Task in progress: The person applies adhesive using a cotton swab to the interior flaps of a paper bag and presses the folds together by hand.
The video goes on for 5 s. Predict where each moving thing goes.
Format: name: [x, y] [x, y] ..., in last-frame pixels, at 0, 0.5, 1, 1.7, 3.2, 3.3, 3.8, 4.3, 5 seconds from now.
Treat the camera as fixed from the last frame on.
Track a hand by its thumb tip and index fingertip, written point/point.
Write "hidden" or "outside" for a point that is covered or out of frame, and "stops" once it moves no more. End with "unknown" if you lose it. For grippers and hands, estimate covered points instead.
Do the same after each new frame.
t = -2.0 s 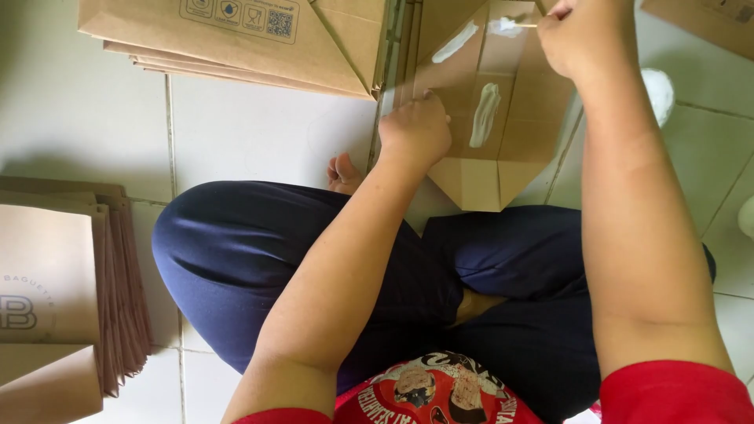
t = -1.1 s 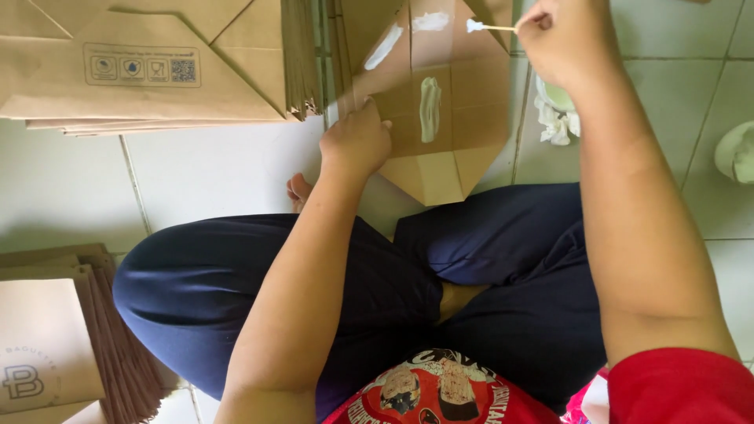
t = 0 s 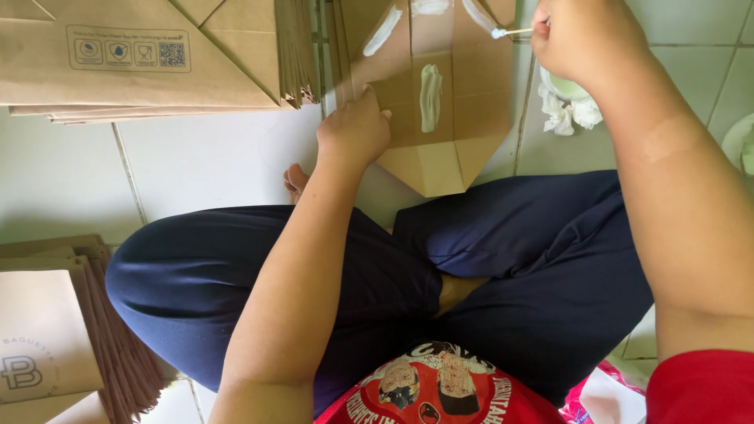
brown paper bag: [429, 73] [427, 74] [427, 78] [430, 78] [425, 77] [425, 77] [426, 69] [421, 67] [421, 54]
cotton swab: [516, 32] [497, 17] [491, 30] [527, 37] [586, 62] stops
left hand: [383, 114]/[364, 88] [382, 114]/[363, 89] [385, 116]/[364, 90] [384, 115]/[365, 88] [362, 96]/[358, 57] [356, 92]/[358, 57] [332, 104]/[351, 54] [346, 93]/[353, 59] [367, 106]/[351, 47]
right hand: [551, 34]/[545, 48] [540, 22]/[546, 33] [520, 9]/[537, 21] [566, 39]/[580, 60] [446, 58]/[476, 10] [451, 62]/[478, 24] [450, 115]/[446, 52] [424, 125]/[421, 74] [372, 99]/[358, 56]

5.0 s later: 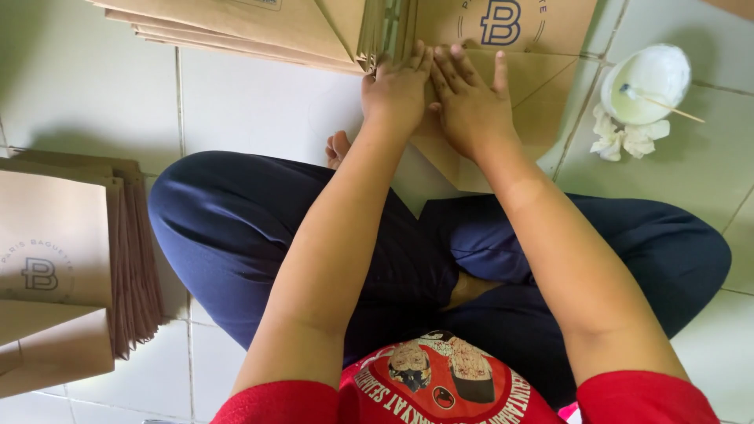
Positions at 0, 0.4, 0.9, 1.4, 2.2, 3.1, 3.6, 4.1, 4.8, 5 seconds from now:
brown paper bag: [495, 68] [492, 65] [477, 72] [483, 68] [485, 67] [479, 67] [478, 66] [485, 60] [498, 11] [501, 12]
cotton swab: [663, 105] [663, 105] [663, 105] [663, 105] [663, 105] [663, 105] [663, 105] [663, 105] [697, 76] [701, 80]
left hand: [428, 108]/[427, 47] [412, 91]/[425, 43] [411, 96]/[440, 55] [432, 104]/[460, 54] [423, 109]/[458, 64] [426, 115]/[459, 78] [445, 112]/[463, 80] [451, 95]/[470, 53] [460, 110]/[411, 70] [461, 111]/[420, 93]
right hand: [435, 102]/[432, 58] [447, 122]/[448, 90] [492, 93]/[490, 56] [485, 132]/[516, 90] [517, 90]/[552, 55] [479, 118]/[490, 82] [472, 114]/[488, 77] [502, 94]/[511, 52] [721, 68]/[723, 68] [699, 94]/[723, 84]

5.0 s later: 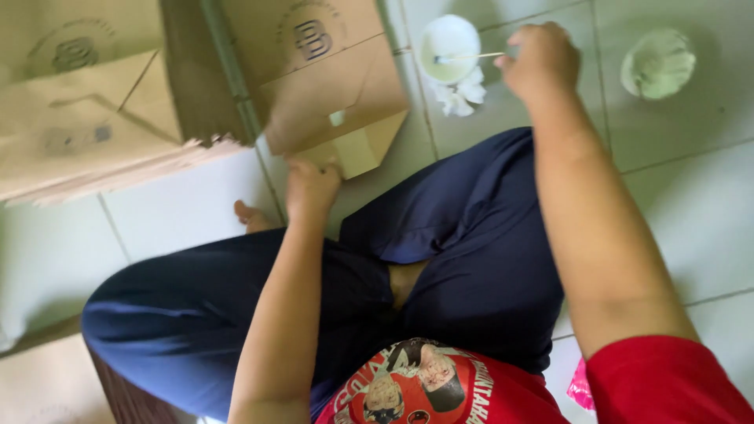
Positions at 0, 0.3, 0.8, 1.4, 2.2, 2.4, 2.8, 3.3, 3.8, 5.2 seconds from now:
brown paper bag: [324, 78] [326, 84] [325, 88] [321, 88] [326, 85] [326, 85] [346, 91] [339, 88] [324, 94] [315, 104]
cotton swab: [469, 57] [460, 64] [461, 48] [446, 69] [471, 60] [463, 56] [359, 131] [330, 142] [341, 145] [310, 144]
left hand: [330, 162]/[298, 163] [320, 157]/[282, 164] [311, 151]/[291, 163] [312, 151]/[292, 159] [298, 168]/[293, 172] [310, 174]/[314, 173] [356, 167]/[361, 162] [357, 167]/[361, 162] [351, 170]/[356, 170] [369, 179]/[350, 187]
right hand: [496, 58]/[510, 43] [493, 56]/[494, 66] [502, 29]/[483, 34] [489, 48]/[479, 51] [515, 51]/[509, 48] [510, 40]/[505, 43] [375, 108]/[381, 119] [333, 130]/[337, 141] [347, 131]/[352, 135] [311, 135]/[319, 144]

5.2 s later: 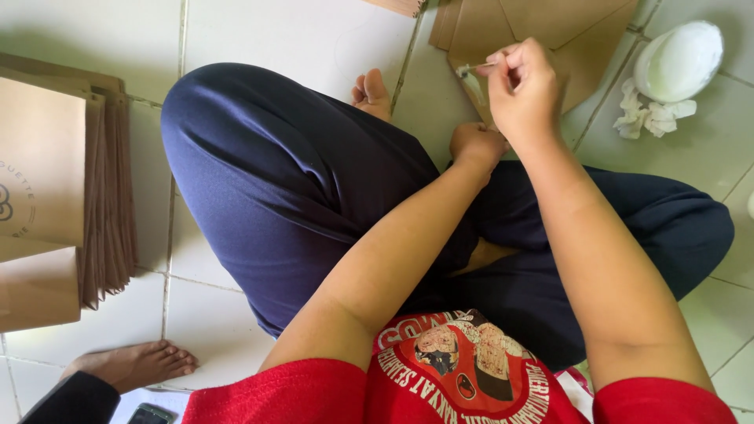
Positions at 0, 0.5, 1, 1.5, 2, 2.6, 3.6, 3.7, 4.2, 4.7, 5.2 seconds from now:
brown paper bag: [536, 26] [531, 29] [530, 26] [529, 35] [532, 33] [560, 40] [533, 44] [533, 40] [541, 34] [542, 40] [540, 45]
cotton swab: [481, 66] [500, 77] [489, 92] [498, 105] [503, 94] [471, 58] [613, 60] [613, 58] [551, 68] [539, 76] [536, 85]
left hand: [496, 144]/[482, 141] [491, 129]/[503, 135] [500, 143]/[503, 138] [499, 136]/[502, 136] [501, 143]/[502, 134] [501, 147]/[497, 139] [497, 86]/[503, 78] [503, 80]/[506, 73] [489, 105]/[496, 86] [494, 93]/[493, 82] [492, 91]/[491, 85]
right hand: [501, 58]/[507, 76] [535, 63]/[538, 85] [514, 60]/[526, 83] [524, 87]/[527, 101] [528, 75]/[528, 86] [491, 46]/[496, 61] [665, 74]/[671, 79] [661, 68]/[665, 75] [599, 75]/[600, 74] [577, 82]/[578, 87] [567, 89]/[558, 88]

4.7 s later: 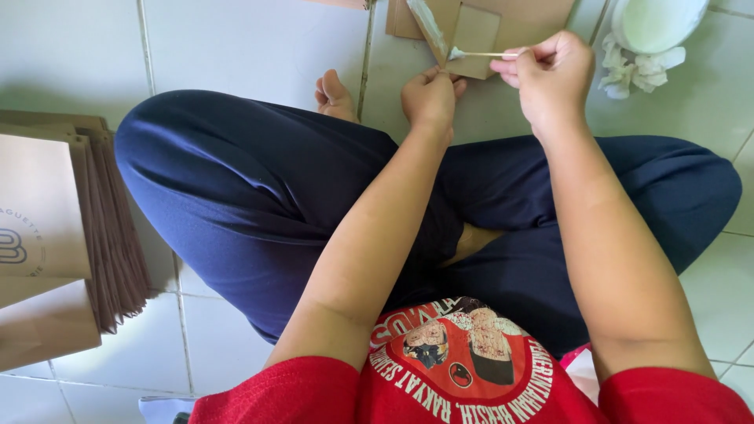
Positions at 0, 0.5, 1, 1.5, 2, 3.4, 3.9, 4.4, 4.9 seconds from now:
brown paper bag: [483, 16] [481, 22] [481, 25] [481, 30] [479, 32] [476, 30] [474, 17] [475, 8] outside
cotton swab: [485, 54] [487, 63] [481, 63] [480, 66] [507, 60] [512, 51] hidden hidden hidden
left hand: [446, 78]/[447, 66] [444, 76]/[445, 69] [445, 76]/[445, 70] [445, 79]/[444, 73] [448, 77]/[449, 70] [444, 75]/[445, 68] [438, 71]/[443, 67] [435, 96]/[429, 91] [431, 89]/[435, 87]
right hand: [525, 55]/[525, 59] [519, 63]/[509, 63] [513, 64]/[502, 68] [513, 64]/[500, 69] [540, 50]/[529, 59] [558, 42]/[545, 52] unknown

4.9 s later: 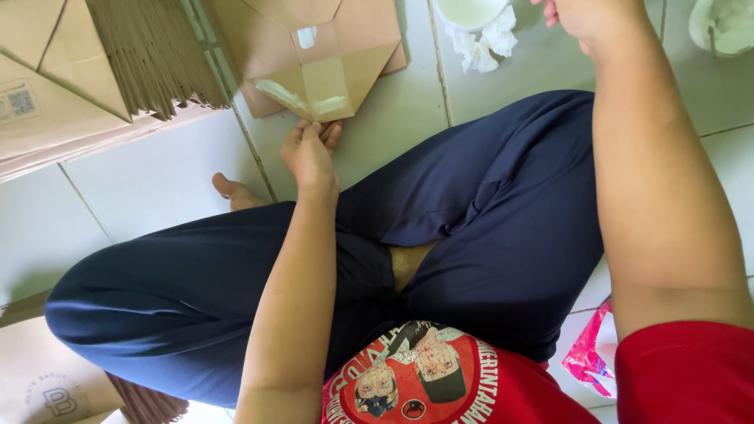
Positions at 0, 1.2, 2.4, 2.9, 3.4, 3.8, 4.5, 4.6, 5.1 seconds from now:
brown paper bag: [309, 33] [331, 55] [331, 62] [332, 63] [333, 62] [326, 54] [321, 47] [318, 43] [301, 54]
left hand: [315, 124]/[319, 121] [324, 110]/[335, 103] [323, 113]/[333, 99] [323, 112]/[332, 98] [325, 113]/[335, 99] [319, 110]/[329, 98] [319, 112]/[327, 103] [320, 114]/[320, 109] [299, 130]/[289, 98]
right hand: outside/[536, 12] [413, 18]/[426, 32] [414, 36]/[419, 50] [400, 36]/[403, 42] [410, 29]/[415, 33] [425, 8]/[440, 17] unknown

